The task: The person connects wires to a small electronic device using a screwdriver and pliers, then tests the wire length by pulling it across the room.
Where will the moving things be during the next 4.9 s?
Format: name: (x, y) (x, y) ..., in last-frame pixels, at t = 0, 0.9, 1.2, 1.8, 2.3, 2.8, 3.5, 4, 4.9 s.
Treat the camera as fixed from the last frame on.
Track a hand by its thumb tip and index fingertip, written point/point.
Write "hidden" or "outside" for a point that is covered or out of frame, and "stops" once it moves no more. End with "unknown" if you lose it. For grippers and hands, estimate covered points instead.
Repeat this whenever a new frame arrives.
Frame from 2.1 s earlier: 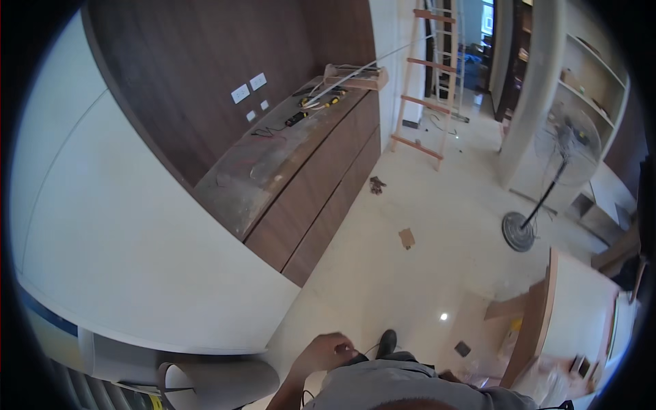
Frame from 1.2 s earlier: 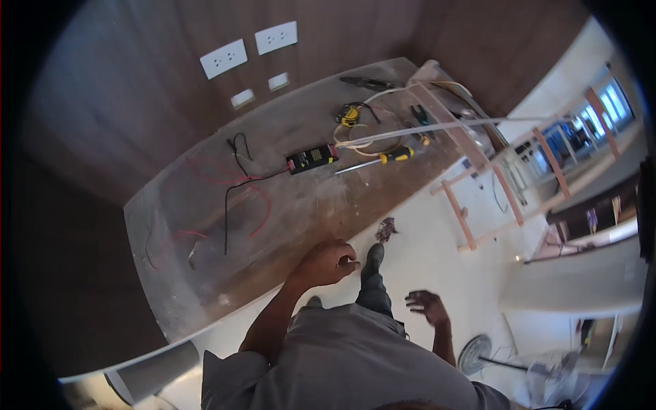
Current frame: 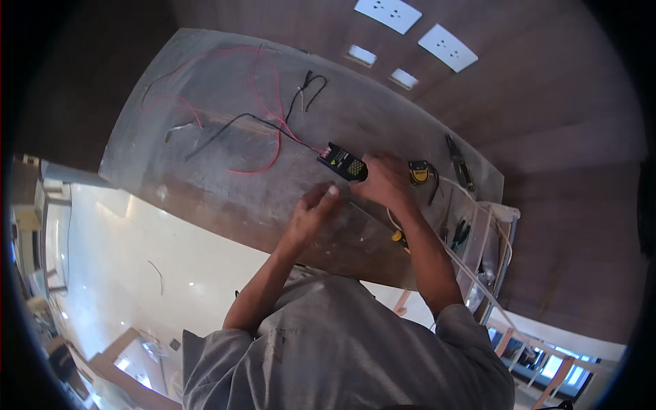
black power supply: (343, 163) (338, 167) (313, 162) (266, 151) (239, 145) (224, 138) (213, 140) stops
long rigid LED strip: (466, 270) (405, 200) (422, 234) (442, 285) (395, 255) (316, 203) (280, 185) (293, 198) (301, 197)
left hand: (335, 190)/(338, 191) (331, 172)/(345, 158) (297, 178)/(311, 162) (209, 140)/(226, 133) (236, 152)/(240, 144) (211, 141)/(223, 132) (200, 143)/(212, 133) stops
right hand: (358, 181)/(369, 164) (401, 202)/(398, 189) (380, 201)/(374, 185) (273, 169)/(276, 162) (273, 166)/(273, 162) (249, 157)/(252, 152) (233, 142)/(233, 141) (231, 145)/(234, 142) (242, 140)/(244, 140)

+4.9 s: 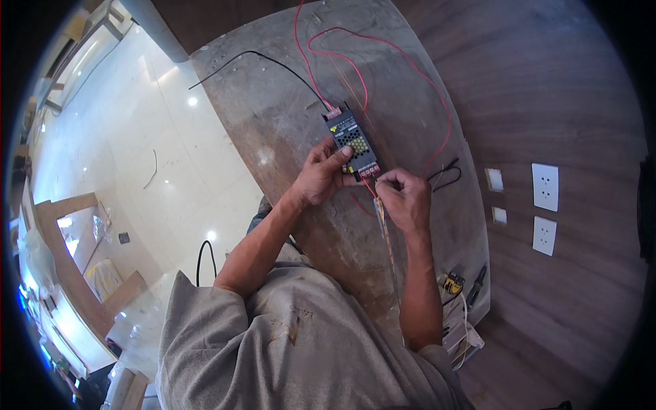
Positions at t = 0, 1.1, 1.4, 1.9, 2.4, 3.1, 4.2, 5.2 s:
long rigid LED strip: (393, 266) (391, 261) (390, 261) (390, 260) (392, 265) (390, 266) (390, 261) (393, 310)
left hand: (346, 143)/(357, 137) (350, 146)/(358, 138) (348, 146)/(359, 140) (348, 146)/(359, 141) (344, 140)/(360, 142) (345, 142)/(360, 143) (358, 160)/(360, 140) (342, 164)/(352, 137)
right hand: (382, 179)/(382, 179) (383, 183)/(382, 183) (382, 184)/(381, 183) (381, 183)/(382, 182) (384, 183)/(382, 185) (379, 182)/(376, 189) (377, 178)/(375, 184) (429, 316)/(433, 310)

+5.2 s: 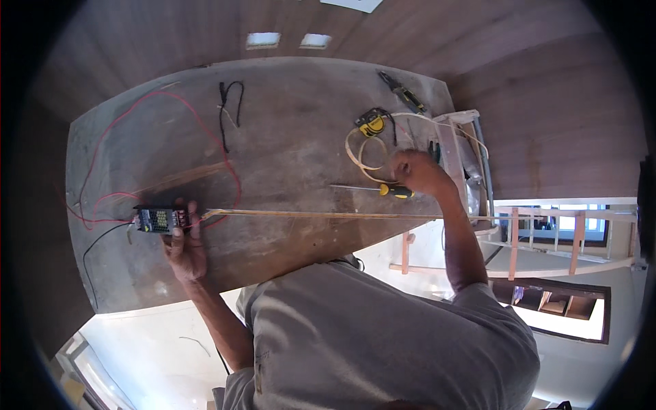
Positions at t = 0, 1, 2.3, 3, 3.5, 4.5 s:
black power supply: (162, 219) (172, 211) stops
long rigid LED strip: (359, 215) (321, 222) (303, 222) (295, 224) stops
long yellow and black screwdriver: (385, 190) (394, 184) (231, 149) (131, 236) (127, 231) (124, 253)
left hand: (179, 227)/(165, 204) (205, 208)/(177, 204) stops
right hand: (398, 171)/(394, 163) (403, 190)/(401, 176) (289, 116)/(262, 85) (132, 189)/(107, 174) (127, 182)/(105, 172) (117, 229)/(100, 221)

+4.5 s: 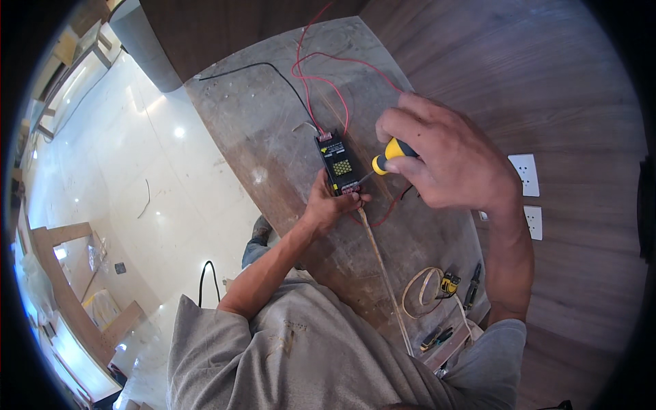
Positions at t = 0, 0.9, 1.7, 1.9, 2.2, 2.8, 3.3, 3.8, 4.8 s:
long yellow and black screwdriver: (380, 165) (385, 166) (382, 166) (399, 153) (387, 170) (389, 172) (390, 170) (390, 173) (379, 174)
short LED strip piece: (303, 126) (303, 126) (301, 134) (300, 134) (300, 134) (301, 141) stops
left hand: (359, 194)/(348, 167) (357, 194)/(345, 167) (358, 193)/(348, 167) (358, 194)/(346, 168) (358, 194)/(347, 168) (358, 194)/(348, 168) (357, 192)/(347, 168) (355, 194)/(347, 169) (337, 170)/(350, 165)
right hand: (399, 154)/(401, 131) (395, 148)/(400, 122) (389, 153)/(396, 125) (396, 151)/(404, 127) (402, 157)/(406, 134) (407, 167)/(415, 151) (411, 171)/(411, 147) (402, 159)/(422, 154) (396, 173)/(403, 150)

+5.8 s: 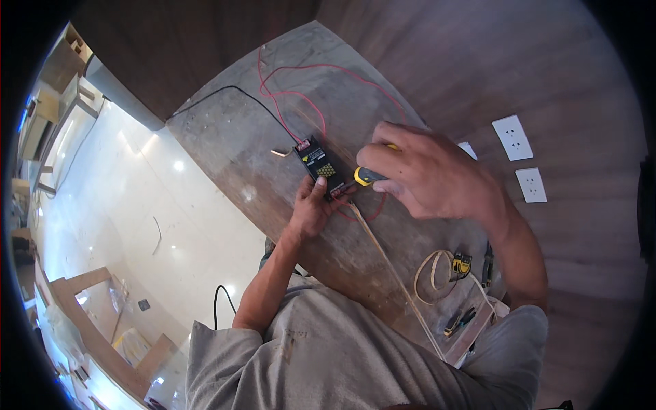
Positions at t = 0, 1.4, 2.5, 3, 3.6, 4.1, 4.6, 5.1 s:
black power supply: (321, 168) (369, 157) (405, 183) (409, 185) (409, 185) (403, 188) (409, 186) (402, 185)
long rigid LED strip: (400, 281) (465, 324) (477, 331) (491, 326) (494, 314) stops
long yellow and black screwdriver: (364, 176) (446, 231) (453, 229) stops
left hand: (322, 172)/(332, 166) (366, 158)/(374, 164) (404, 184)/(398, 197) (364, 172)/(354, 180) (335, 139)/(330, 140) (339, 104)/(342, 109) (335, 106)/(338, 110) (336, 110)/(337, 112)
right hand: (387, 181)/(380, 164) (439, 257)/(454, 248) (448, 320)/(454, 316) (454, 299)/(463, 289) (429, 257)/(437, 243) (401, 149)/(406, 141) (464, 168)/(467, 160) (383, 131)/(385, 123)

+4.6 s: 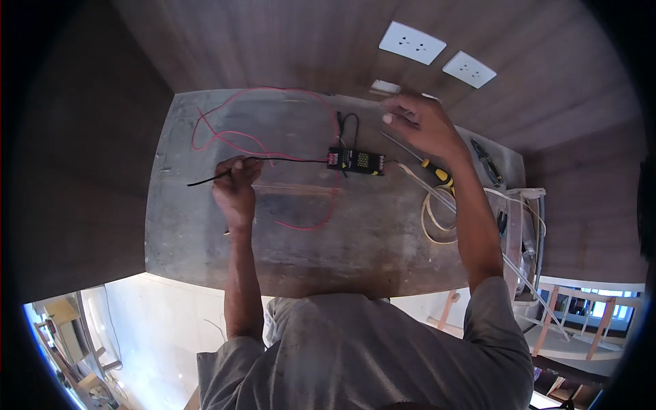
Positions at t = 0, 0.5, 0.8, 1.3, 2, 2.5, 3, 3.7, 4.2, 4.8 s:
black and yellow pliers: (486, 162) (486, 162) (486, 162) (486, 162) (486, 162) (486, 162) (486, 162) (487, 162) (490, 159) (445, 213)
left hand: (237, 158)/(243, 157) (240, 161)/(244, 159) (239, 177)/(244, 170) (209, 158)/(210, 140) (112, 133)/(110, 130) (129, 183)/(130, 166) (200, 106)/(185, 118) (217, 127)/(201, 125) (197, 104)/(190, 117) (237, 80)/(239, 80)
right hand: (385, 115)/(385, 102) (287, 146)/(285, 136) (258, 157)/(258, 150) (288, 133)/(286, 129) (323, 162)/(323, 157) (349, 222)/(349, 209) (494, 244)/(495, 236) (487, 179)/(490, 169) (495, 167)/(495, 165) (430, 243)/(426, 231)

